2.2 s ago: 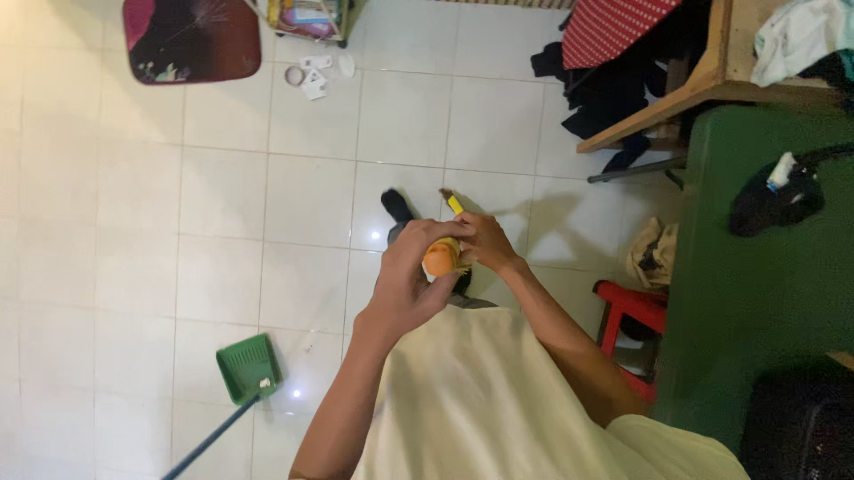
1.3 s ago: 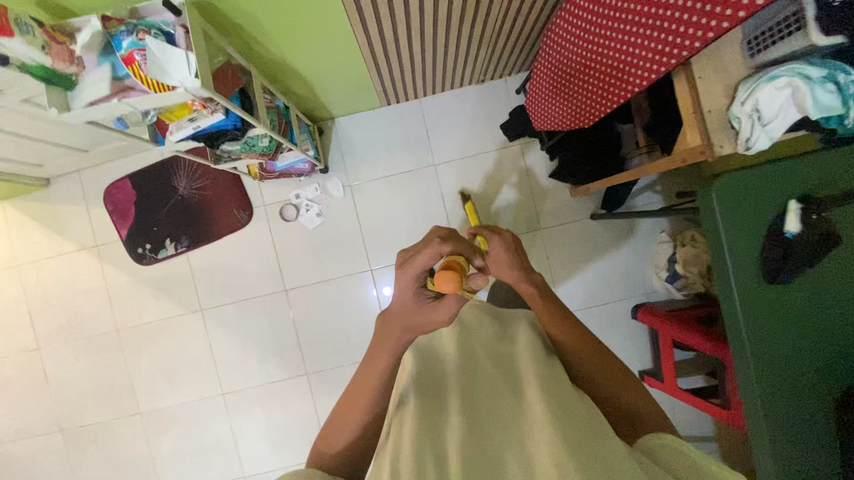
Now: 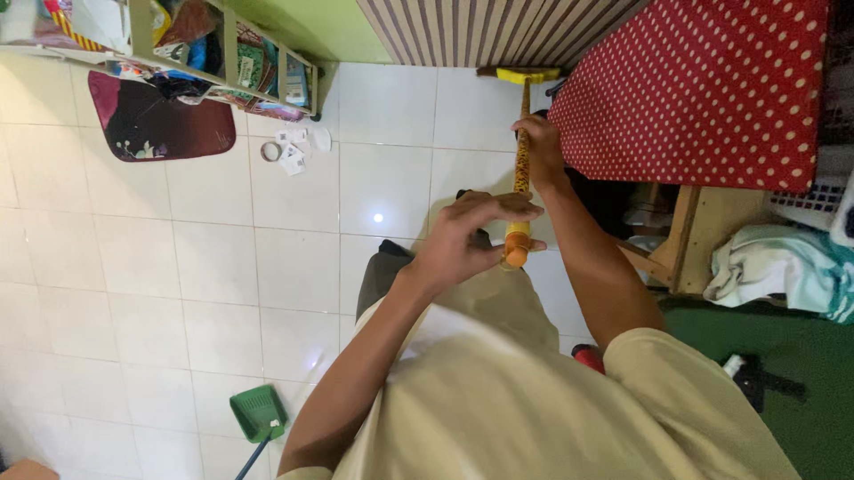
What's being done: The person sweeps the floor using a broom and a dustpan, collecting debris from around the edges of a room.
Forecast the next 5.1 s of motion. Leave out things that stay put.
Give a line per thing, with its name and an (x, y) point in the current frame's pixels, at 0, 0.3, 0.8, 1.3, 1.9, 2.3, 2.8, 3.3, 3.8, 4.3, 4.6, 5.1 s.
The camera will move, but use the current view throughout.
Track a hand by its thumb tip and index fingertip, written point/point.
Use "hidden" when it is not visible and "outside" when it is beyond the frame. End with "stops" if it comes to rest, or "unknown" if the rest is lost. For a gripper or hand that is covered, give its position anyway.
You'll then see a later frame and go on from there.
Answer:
yellow broom with patterned handle: (523, 149) (537, 142) (524, 145) (496, 147) (517, 141) (548, 140) (543, 148) (512, 148) (488, 154) (487, 133) (453, 108) (426, 88)
left hand: (533, 251)/(532, 212) (549, 245)/(569, 208) (531, 250)/(575, 210) (501, 245)/(546, 209) (528, 245)/(533, 216) (555, 239)/(586, 205) (560, 240)/(603, 202) (546, 240)/(594, 204) (524, 245)/(531, 223) (476, 197)/(483, 180) (434, 142)/(412, 137) (394, 117)/(360, 118)
right hand: (520, 134)/(513, 126) (524, 119)/(519, 128) (506, 134)/(506, 135) (480, 139)/(477, 141) (508, 131)/(509, 131) (534, 116)/(532, 121) (524, 124)/(518, 122) (485, 134)/(487, 130) (469, 142)/(467, 144) (478, 125)/(485, 109) (443, 112)/(460, 99) (435, 93)/(436, 89)

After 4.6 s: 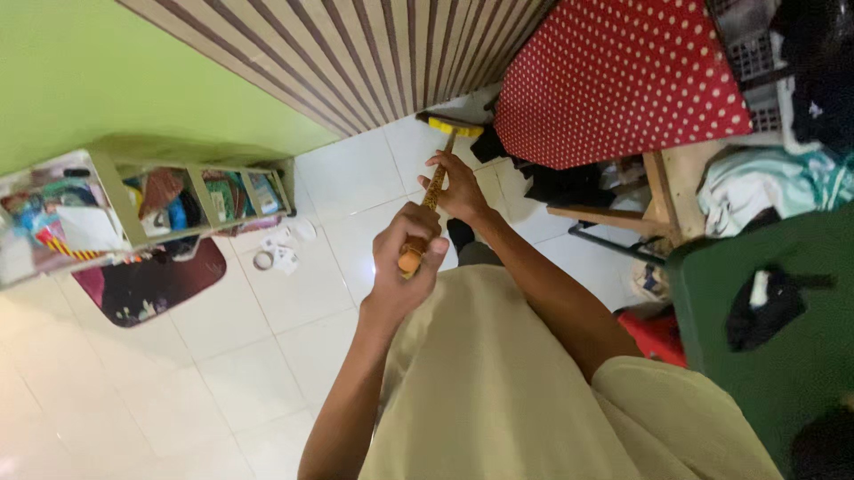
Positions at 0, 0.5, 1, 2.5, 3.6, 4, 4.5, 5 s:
yellow broom with patterned handle: (436, 184) (408, 180) (392, 184) (401, 168) (422, 180) (437, 138) (439, 143) (445, 163)
left hand: (447, 236)/(428, 239) (407, 231)/(380, 243) (370, 239)/(338, 247) (377, 217)/(350, 207) (399, 227)/(371, 223) (421, 130)/(389, 155) (442, 147)/(428, 167) (459, 172)/(465, 170)
right hand: (420, 181)/(430, 164) (409, 170)/(409, 167) (397, 177)/(394, 171) (403, 161)/(407, 161) (423, 172)/(423, 159) (445, 129)/(443, 130) (433, 142)/(437, 144) (427, 159)/(432, 166)

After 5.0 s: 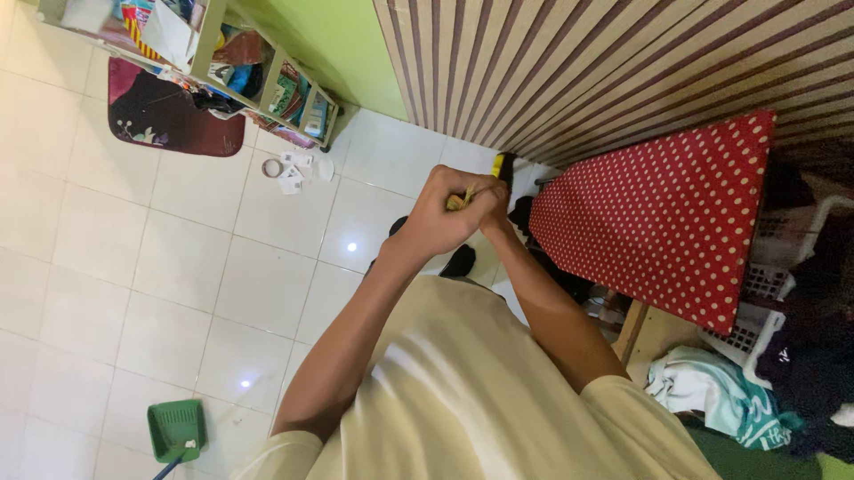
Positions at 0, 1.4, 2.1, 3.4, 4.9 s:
yellow broom with patterned handle: (480, 189) (474, 218) (448, 231) (426, 301) (423, 347)
left hand: (494, 192)/(498, 195) (479, 243)/(462, 250) (455, 274)/(439, 284) (385, 365)/(362, 363) (381, 412)/(360, 404)
right hand: (466, 181)/(466, 189) (464, 208)/(468, 201) (433, 223)/(436, 215) (439, 282)/(438, 276) (440, 316)/(441, 311)

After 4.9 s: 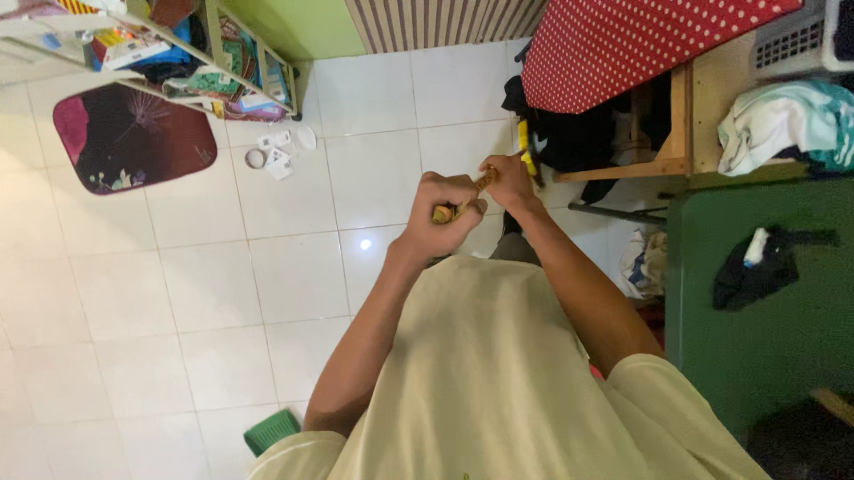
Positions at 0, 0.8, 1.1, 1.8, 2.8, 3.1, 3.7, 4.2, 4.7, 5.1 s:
yellow broom with patterned handle: (484, 180) (540, 172) (537, 178) (543, 186) (539, 173) (546, 201) (530, 232) (506, 233) (477, 187) (465, 143)
left hand: (477, 207)/(452, 209) (605, 190)/(587, 204) (622, 189)/(591, 208) (650, 197)/(622, 209) (627, 191)/(614, 222) (645, 194)/(627, 230) (657, 197)/(636, 227) (625, 181)/(608, 213) (544, 144)/(535, 188) (531, 116)/(515, 152)
right hand: (484, 175)/(482, 170) (495, 187)/(497, 181) (505, 191)/(500, 187) (521, 195)/(500, 184) (512, 182)/(519, 174) (501, 184)/(497, 187) (511, 173)/(522, 184) (496, 212)/(466, 214) (467, 167)/(460, 180) (465, 145)/(460, 135)

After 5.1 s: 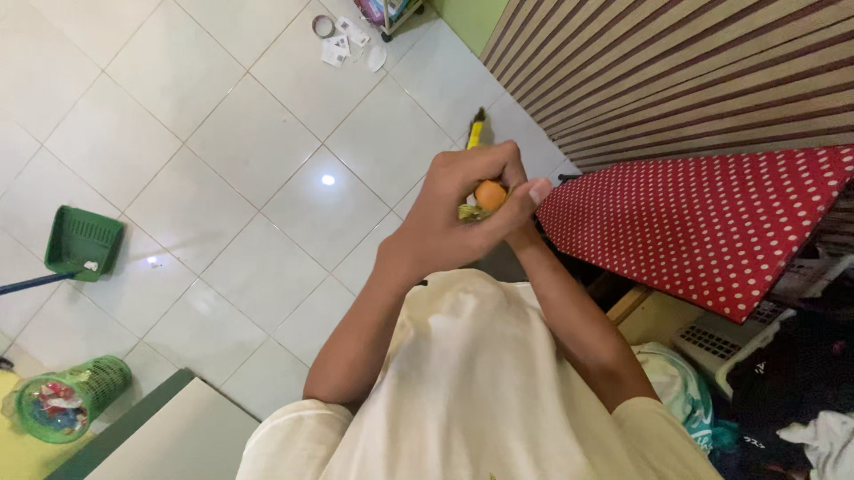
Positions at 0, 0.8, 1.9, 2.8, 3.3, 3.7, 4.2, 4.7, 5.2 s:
yellow broom with patterned handle: (480, 167) (579, 121) (515, 151) (479, 183) (467, 189) (460, 194) (456, 185) (486, 152) (512, 141)
left hand: (543, 185)/(508, 199) (636, 111)/(601, 133) (541, 123)/(525, 171) (525, 161)/(505, 201) (511, 172)/(485, 209) (521, 183)/(493, 213) (575, 194)/(545, 222) (547, 175)/(528, 189) (534, 168)/(503, 184)
right hand: (477, 174)/(480, 165) (550, 138)/(558, 136) (501, 163)/(483, 153) (457, 203)/(458, 199) (442, 207)/(444, 200) (447, 190)/(435, 192) (461, 194)/(431, 172) (472, 163)/(461, 144) (508, 152)/(508, 141)

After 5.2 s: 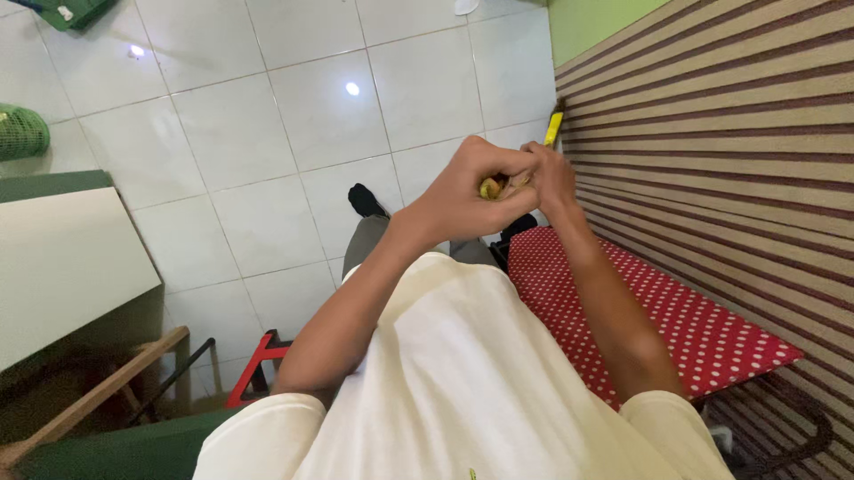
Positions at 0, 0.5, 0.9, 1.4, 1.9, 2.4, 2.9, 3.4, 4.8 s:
yellow broom with patterned handle: (527, 157) (504, 169) (476, 176) (441, 175) (410, 181) (399, 185) (384, 159) (443, 151) (594, 157)
left hand: (527, 191)/(490, 188) (502, 201)/(468, 197) (464, 206)/(433, 200) (420, 194)/(388, 198) (390, 194)/(351, 191) (383, 212)/(345, 201) (405, 253)/(365, 237) (447, 219)/(399, 205) (634, 170)/(602, 177)
right hand: (519, 166)/(525, 157) (490, 182)/(500, 170) (470, 180)/(480, 179) (437, 191)/(445, 185) (412, 185)/(423, 188) (411, 175)/(411, 169) (423, 171)/(415, 166) (466, 152)/(460, 146) (556, 155)/(559, 155)

